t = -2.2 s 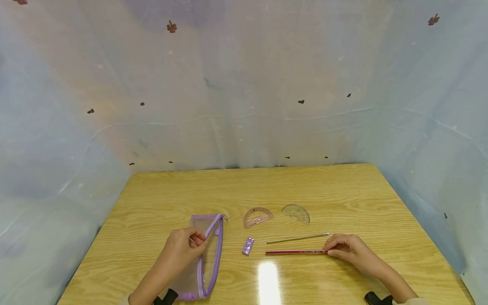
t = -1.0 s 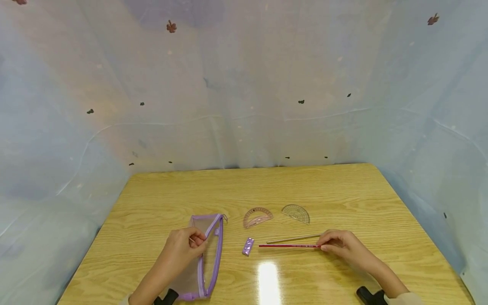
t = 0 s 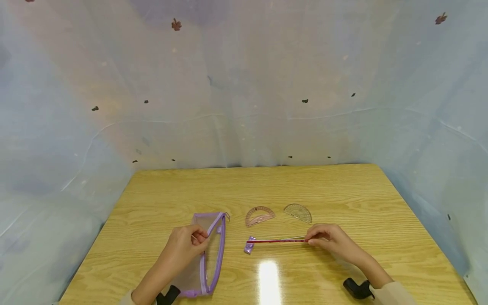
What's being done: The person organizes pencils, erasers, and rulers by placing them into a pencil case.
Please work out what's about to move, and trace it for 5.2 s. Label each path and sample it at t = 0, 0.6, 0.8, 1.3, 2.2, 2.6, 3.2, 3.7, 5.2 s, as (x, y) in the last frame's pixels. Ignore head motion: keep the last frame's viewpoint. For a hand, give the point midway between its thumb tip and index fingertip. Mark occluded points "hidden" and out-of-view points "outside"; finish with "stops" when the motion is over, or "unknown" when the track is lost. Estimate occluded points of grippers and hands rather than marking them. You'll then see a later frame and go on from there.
red pencil: (278, 241) (267, 235) (265, 235) (260, 230) (244, 228) (239, 226) (233, 225) (230, 224) (220, 223)
right hand: (305, 241) (293, 237) (290, 236) (283, 233) (268, 233) (262, 232) (255, 232) (251, 231) (239, 234)

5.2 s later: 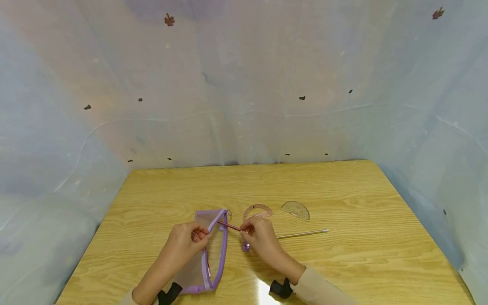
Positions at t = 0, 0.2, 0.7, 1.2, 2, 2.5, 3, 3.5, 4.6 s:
red pencil: (219, 223) (218, 223) (214, 225) (212, 229) (211, 233) (209, 239) (208, 247) stops
right hand: (238, 233) (237, 235) (231, 242) (227, 249) (220, 255) (213, 259) (209, 262) (212, 259) (221, 251)

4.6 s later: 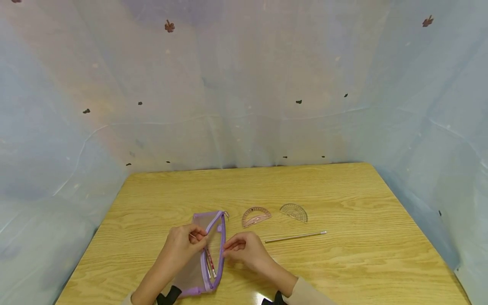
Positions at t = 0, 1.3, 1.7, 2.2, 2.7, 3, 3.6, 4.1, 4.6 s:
right hand: (220, 253) (235, 241) (241, 239) (248, 236) (258, 234) (264, 233) (276, 231) (286, 229) (297, 228)

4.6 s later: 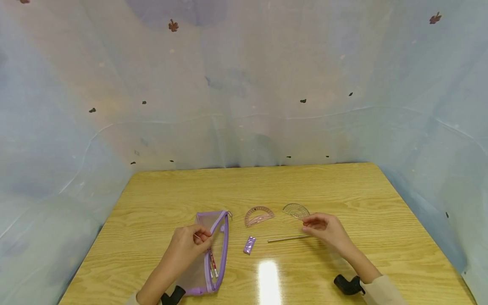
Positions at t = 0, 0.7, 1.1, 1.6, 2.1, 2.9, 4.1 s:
right hand: (301, 228) (310, 230) (315, 231) stops

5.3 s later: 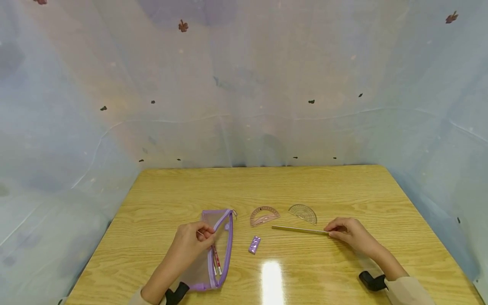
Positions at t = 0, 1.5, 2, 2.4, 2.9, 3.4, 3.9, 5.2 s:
gold pencil: (303, 230) (284, 230) (276, 231) (266, 230) (259, 228) (251, 227) (242, 227) (233, 225)
right hand: (325, 234) (307, 236) (298, 237) (289, 238) (281, 235) (272, 234) (262, 235) (251, 234)

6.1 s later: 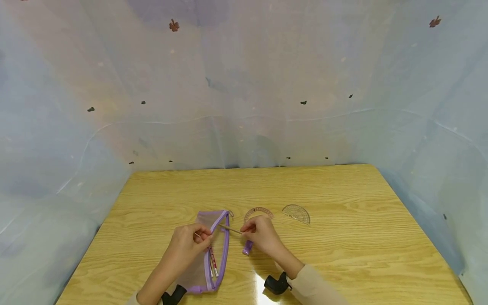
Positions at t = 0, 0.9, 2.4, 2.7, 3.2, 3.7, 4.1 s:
gold pencil: (223, 226) (216, 235) (209, 247) (209, 250) (210, 255) stops
right hand: (240, 236) (231, 243) (211, 261) (209, 263) (214, 256) (219, 251) (222, 248)

